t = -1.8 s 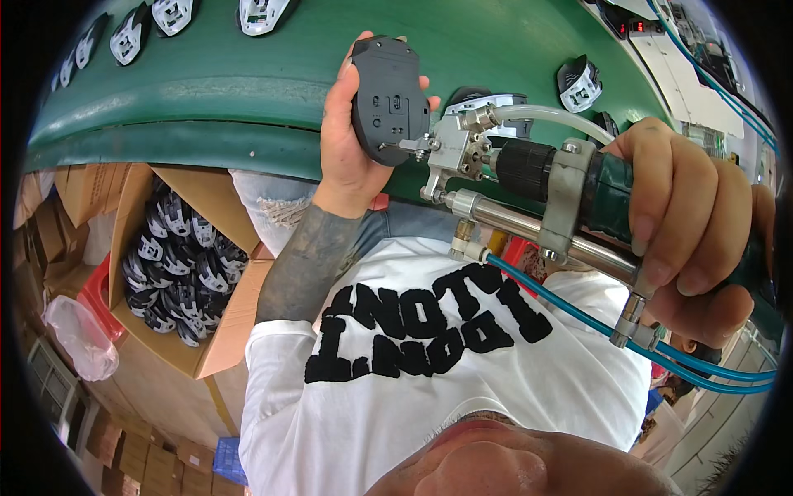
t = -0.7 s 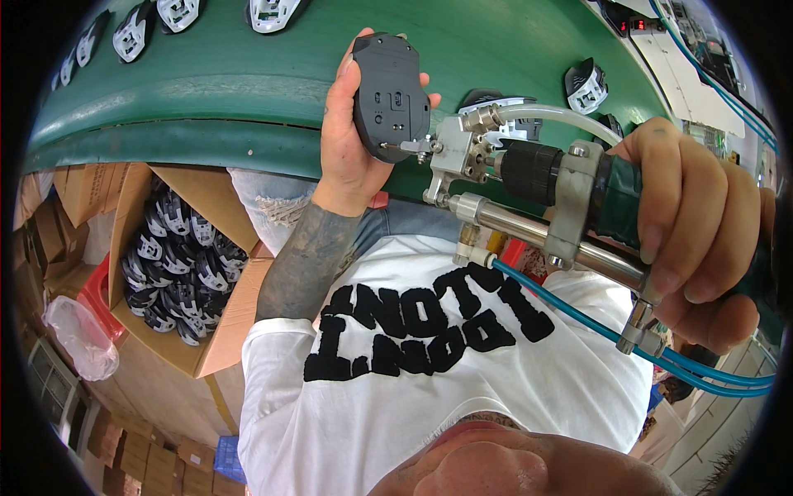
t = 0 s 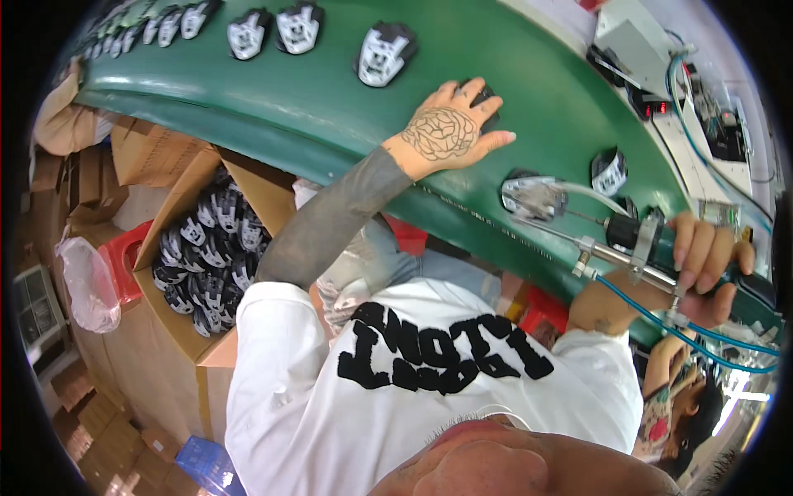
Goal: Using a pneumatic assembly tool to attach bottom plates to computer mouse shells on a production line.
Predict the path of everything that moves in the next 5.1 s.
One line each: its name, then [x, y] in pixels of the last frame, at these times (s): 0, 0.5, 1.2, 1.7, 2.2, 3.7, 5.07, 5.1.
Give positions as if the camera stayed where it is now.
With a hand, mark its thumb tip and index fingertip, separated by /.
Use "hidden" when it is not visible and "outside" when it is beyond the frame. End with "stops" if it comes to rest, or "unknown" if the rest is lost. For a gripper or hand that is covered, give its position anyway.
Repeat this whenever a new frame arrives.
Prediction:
green pneumatic screwdriver: [652, 242] [654, 230] [664, 219] [656, 204] [647, 188] [598, 174] [607, 183] [606, 183]
black and white mouse shell: [478, 105] [478, 126] stops
black and white mouse shell: [384, 55] [384, 55] [384, 55] [384, 55] [384, 55] [443, 177] [453, 181] [455, 182]
left hand: [498, 127]/[495, 97] outside outside outside outside [416, 142]/[441, 115] [434, 143]/[462, 124] [436, 144]/[463, 124]
right hand: [728, 303]/[749, 264] [703, 278]/[718, 240] [709, 243]/[710, 221] unknown

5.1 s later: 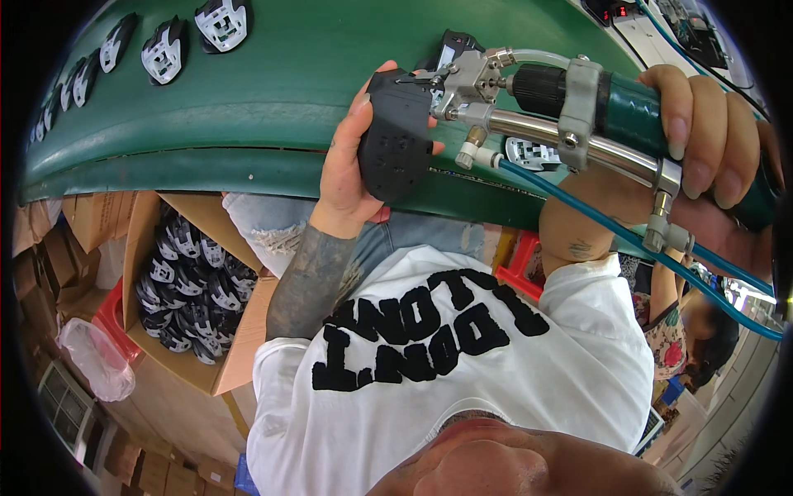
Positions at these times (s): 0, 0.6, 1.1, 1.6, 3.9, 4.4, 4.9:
green pneumatic screwdriver: [595, 102] [618, 206] [560, 184] [646, 217] hidden hidden [566, 109]
black and white mouse shell: [396, 136] [369, 120] [370, 122] [375, 120] [448, 50] stops
black and white mouse shell: [222, 22] [222, 22] hidden hidden [373, 154] [384, 153] [384, 156]
left hand: [360, 98]/[391, 67] [318, 95]/[350, 59] [323, 96]/[353, 60] [333, 90]/[357, 59] [326, 131]/[358, 84] [369, 146]/[358, 88] [369, 145]/[366, 87]
right hand: [745, 284]/[757, 226] [749, 347]/[769, 286] [722, 338]/[733, 259] [752, 361]/[773, 310] unknown

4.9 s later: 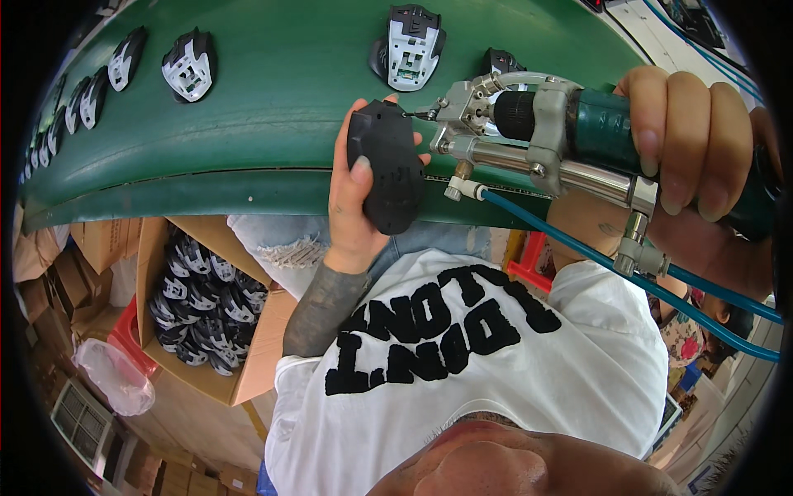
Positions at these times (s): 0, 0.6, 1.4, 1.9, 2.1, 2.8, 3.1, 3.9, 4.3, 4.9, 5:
green pneumatic screwdriver: [567, 122] [667, 167] [683, 201] [574, 233] [562, 229] [580, 240] [591, 249] [575, 229] [636, 194] [637, 205] [639, 208]
black and white mouse shell: [385, 166] [392, 159] [377, 153] [380, 155] [384, 150] [392, 148] [389, 148] [379, 148] [365, 84] [361, 99] [361, 99]
left hand: [366, 162]/[360, 98] [356, 137]/[376, 92] [339, 136]/[361, 88] [335, 141]/[355, 89] [342, 134]/[362, 89] [352, 134]/[364, 85] [347, 140]/[355, 89] [340, 136]/[355, 85] [405, 122]/[387, 68] [448, 185]/[449, 170] [447, 184]/[447, 171]
right hand: [757, 286]/[728, 176] [769, 331]/[771, 261] unknown

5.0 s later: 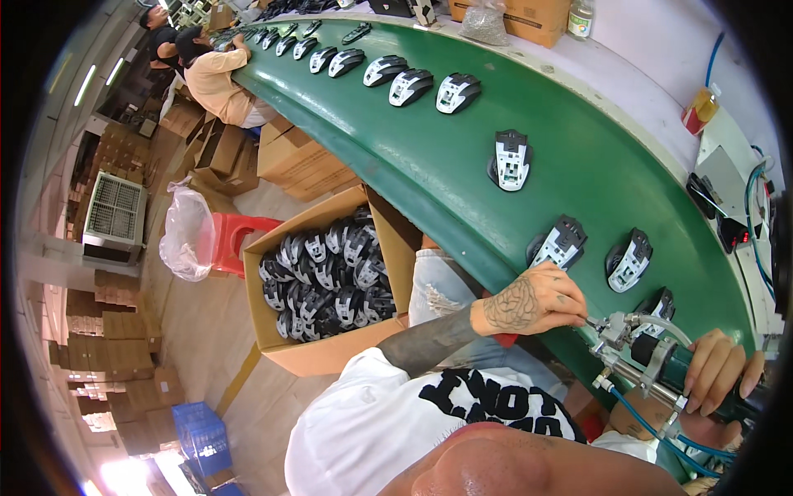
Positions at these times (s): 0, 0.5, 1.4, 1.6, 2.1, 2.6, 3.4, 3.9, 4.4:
green pneumatic screwdriver: [669, 362] [670, 344] [731, 296] [730, 308] [661, 321] [638, 342] [680, 334] [671, 309] [662, 302]
black and white mouse shell: [559, 246] [559, 246] [554, 239] [564, 269] [560, 266] [564, 274] [600, 246] stops
black and white mouse shell: [509, 160] [509, 160] [509, 160] [509, 160] [509, 160] [509, 160] [535, 161] [557, 290] [559, 291]
left hand: [574, 326]/[580, 317] [574, 314]/[578, 307] [562, 237]/[565, 205] [552, 244]/[564, 225] [550, 253]/[563, 224] [557, 257]/[572, 229] [554, 175]/[535, 147] [537, 265]/[566, 244] [543, 269]/[571, 246]
right hand: [722, 438]/[738, 381] [730, 437]/[746, 376] [707, 308]/[733, 247] [680, 294]/[738, 248] [685, 382]/[753, 325] [658, 429]/[719, 368] [711, 372]/[740, 365] [704, 347]/[712, 345] [702, 332]/[731, 319]

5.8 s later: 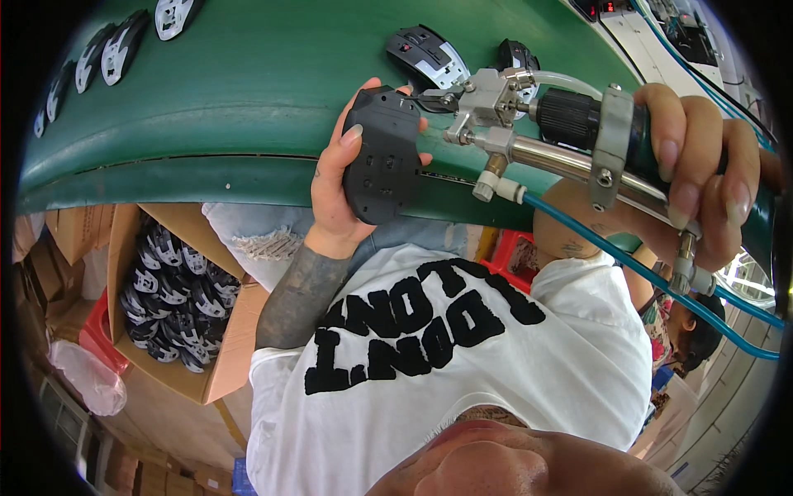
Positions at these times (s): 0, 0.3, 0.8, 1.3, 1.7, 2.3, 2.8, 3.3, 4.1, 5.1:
green pneumatic screwdriver: [624, 131] [642, 117] [631, 171] [635, 149] [597, 110] [602, 125] [594, 121] [601, 203] [565, 204] [618, 192]
black and white mouse shell: [382, 154] [338, 116] [305, 119] [334, 111] [386, 137] [388, 145] [392, 149] [386, 134] [388, 131] [400, 89]
left hand: [350, 128]/[375, 80] [360, 117]/[340, 65] [417, 143]/[412, 131] [381, 126]/[356, 72] [351, 111]/[374, 74] [368, 131]/[383, 78] [373, 130]/[389, 80] [355, 116]/[365, 66] [350, 111]/[364, 67] [426, 75]/[406, 43]
right hand: [711, 224]/[723, 215] [728, 207]/[736, 205] [691, 220]/[740, 186] [694, 210]/[711, 189] unknown

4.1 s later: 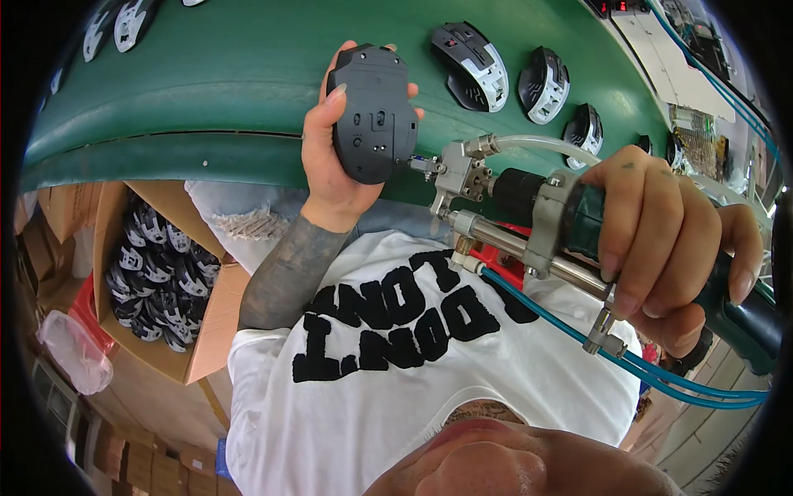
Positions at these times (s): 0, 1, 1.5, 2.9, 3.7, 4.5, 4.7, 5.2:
green pneumatic screwdriver: [565, 211] [627, 205] [647, 202] [668, 186] [603, 139] [566, 222] [549, 224] [611, 247]
black and white mouse shell: [373, 114] [388, 68] [384, 17] stops
black and white mouse shell: outside outside outside [369, 135] [379, 143] [356, 131] [358, 127] hidden
left hand: [336, 92]/[356, 46] [421, 56]/[403, 22] outside [333, 106]/[365, 63] [357, 113]/[387, 70] [302, 107]/[338, 57] [307, 103]/[339, 55] unknown
right hand: [673, 345]/[737, 302] [723, 344]/[766, 288] [727, 325]/[771, 279] unknown

